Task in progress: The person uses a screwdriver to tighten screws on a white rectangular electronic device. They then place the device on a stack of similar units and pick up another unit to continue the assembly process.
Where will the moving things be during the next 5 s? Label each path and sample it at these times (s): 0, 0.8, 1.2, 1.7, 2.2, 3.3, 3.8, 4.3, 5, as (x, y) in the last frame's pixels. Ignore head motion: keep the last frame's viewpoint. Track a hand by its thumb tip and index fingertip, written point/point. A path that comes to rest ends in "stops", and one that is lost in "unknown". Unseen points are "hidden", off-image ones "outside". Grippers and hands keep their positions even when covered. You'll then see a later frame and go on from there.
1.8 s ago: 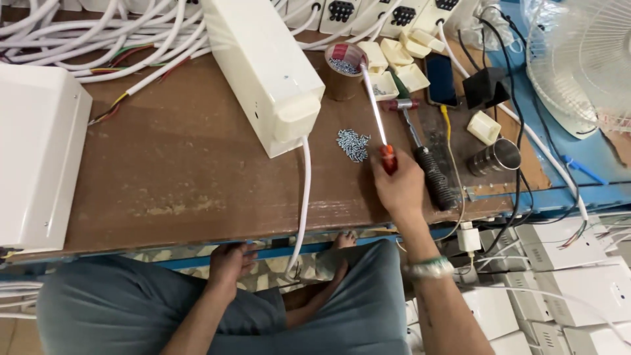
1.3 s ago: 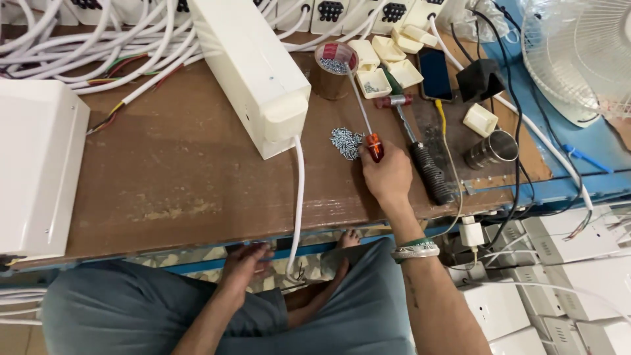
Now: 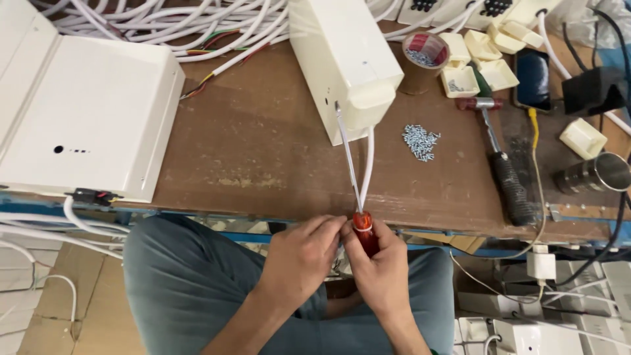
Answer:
red-handled screwdriver: (362, 214) (341, 256) (346, 256) (347, 257) (346, 256) (380, 227) (386, 220) (377, 215) (374, 216)
small silver screw: (337, 105) (287, 170) (291, 169) (294, 172) (290, 168) (347, 135) (341, 130) stops
left hand: (337, 237)/(341, 219) (275, 171)/(291, 167) (278, 170)/(284, 158) (277, 166)/(288, 165) (279, 164)/(290, 166) (338, 134)/(352, 132) (335, 134)/(352, 135) (352, 159)/(369, 161) (352, 160)/(363, 164)
right hand: (347, 229)/(348, 228) (341, 277)/(351, 254) (347, 275)/(354, 253) (348, 277)/(356, 255) (346, 277)/(356, 254) (385, 242)/(378, 235) (384, 236)/(402, 216) (397, 222)/(377, 215) (402, 244)/(369, 260)

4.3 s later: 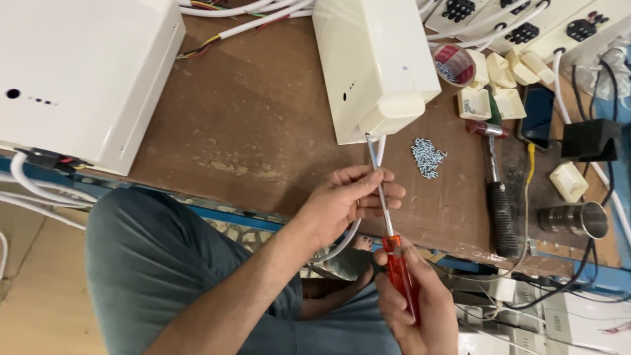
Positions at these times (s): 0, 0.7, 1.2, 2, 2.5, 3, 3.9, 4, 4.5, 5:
red-handled screwdriver: (391, 240) (388, 241) (387, 240) (385, 240) (391, 239) (376, 239) (376, 241) (369, 240) (378, 237) (382, 238)
small silver screw: (367, 135) (364, 138) (359, 136) (365, 140) (363, 139) (360, 138) (360, 136) (354, 135) (359, 134) (363, 136)
left hand: (375, 174)/(391, 178) (376, 175)/(385, 180) (372, 174)/(381, 176) (369, 166)/(378, 170) (374, 180)/(383, 181) (371, 207)/(382, 213) (384, 250)/(395, 246) (385, 249)/(389, 244) (382, 244)/(393, 239) (382, 235)/(398, 230)
right hand: (415, 253)/(391, 238) (413, 275)/(375, 286) (391, 286)/(377, 287) (395, 282)/(372, 302) (397, 284)/(381, 293) (394, 280)/(369, 300) (393, 271)/(365, 301) (387, 274)/(358, 298) (401, 273)/(368, 294) (404, 264)/(386, 294)

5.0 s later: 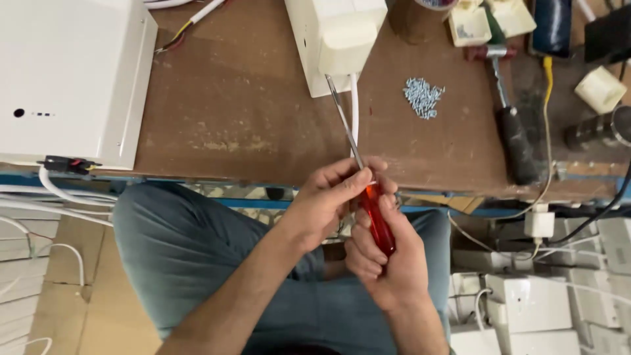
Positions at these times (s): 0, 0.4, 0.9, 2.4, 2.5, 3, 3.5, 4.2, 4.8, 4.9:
red-handled screwdriver: (366, 177) (370, 179) (371, 170) (358, 173) (358, 174) (356, 176) (354, 173) (358, 170) (354, 169) (350, 169)
left hand: (364, 174)/(383, 169) (365, 172)/(384, 168) (361, 170)/(377, 166) (358, 165)/(373, 164) (357, 164)/(373, 165) (354, 167)/(368, 166) (356, 165)/(369, 162) (359, 159)/(371, 163) (354, 160)/(366, 151) (349, 159)/(361, 150)
right hand: (391, 199)/(375, 230) (377, 212)/(369, 222) (364, 205)/(381, 197) (367, 201)/(358, 202) (370, 199)/(349, 210) (362, 205)/(354, 211) (364, 197)/(359, 193) (380, 194)/(349, 205) (378, 190)/(353, 203) (373, 191)/(337, 203)

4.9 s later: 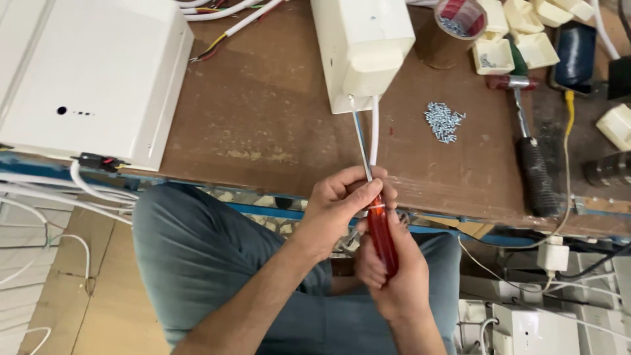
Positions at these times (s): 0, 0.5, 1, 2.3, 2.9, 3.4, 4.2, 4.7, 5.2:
red-handled screwdriver: (373, 193) (372, 190) (368, 207) (379, 178) (368, 174) (360, 181) (358, 188) stops
small silver screw: (351, 97) (344, 98) (340, 104) (359, 98) (356, 97) (340, 89) (335, 92) stops
left hand: (373, 184)/(385, 176) (367, 178)/(382, 173) (372, 189)/(382, 185) (377, 150)/(389, 151) (360, 133)/(371, 136) (351, 135)/(365, 138) (350, 140)/(361, 143) stops
right hand: (395, 217)/(359, 226) (395, 229)/(364, 232) (385, 225)/(363, 227) (393, 188)/(375, 192) (384, 189)/(367, 196) (374, 200)/(345, 204) (357, 215)/(347, 209) (363, 213)/(343, 206) (371, 213)/(345, 214)

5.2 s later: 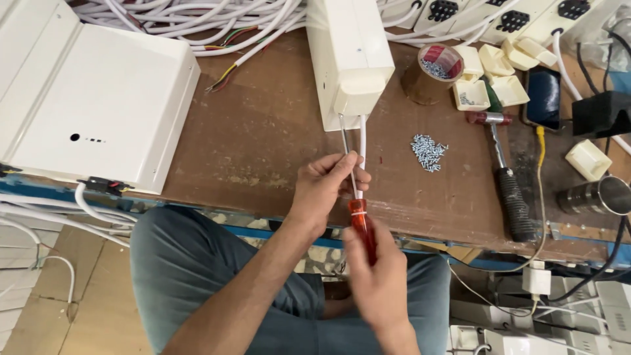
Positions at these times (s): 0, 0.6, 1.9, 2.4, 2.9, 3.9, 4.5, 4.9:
red-handled screwdriver: (357, 202) (359, 205) (355, 213) (367, 214) (366, 215) (363, 207) (360, 205) (354, 195)
left hand: (352, 157)/(361, 162) (353, 158)/(361, 166) (353, 169)/(362, 179) (359, 182)/(366, 188) (360, 184)/(371, 184) (364, 195)/(379, 194) (361, 214)/(367, 196) (452, 259)/(456, 169)
right hand: (371, 226)/(346, 227) (363, 229)/(349, 232) (347, 240)/(362, 215) (348, 245)/(374, 216) (359, 242)/(380, 218) (356, 246)/(378, 215) (360, 247)/(371, 222) (389, 231)/(390, 195)

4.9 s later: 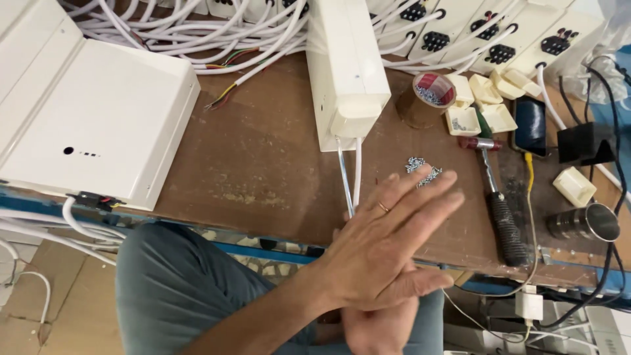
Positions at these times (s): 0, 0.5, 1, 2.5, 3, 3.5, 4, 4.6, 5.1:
red-handled screwdriver: (351, 215) (350, 208) (350, 203) (348, 225) (347, 229) (351, 226) (355, 221) stops
left hand: (447, 280)/(449, 192) (425, 335)/(440, 236) (421, 301)/(434, 229) (378, 272)/(345, 216) (363, 253)/(362, 253) (349, 240)/(374, 249) (366, 248)/(362, 249) (346, 233)/(365, 238) (375, 248)/(375, 262)
right hand: (384, 251)/(385, 215) (441, 238)/(382, 192) (480, 275)/(410, 194) (418, 195)/(364, 180) (394, 260)/(386, 248) (385, 292)/(346, 301) (349, 293)/(375, 271) (382, 283)/(350, 302) (356, 285)/(371, 271)

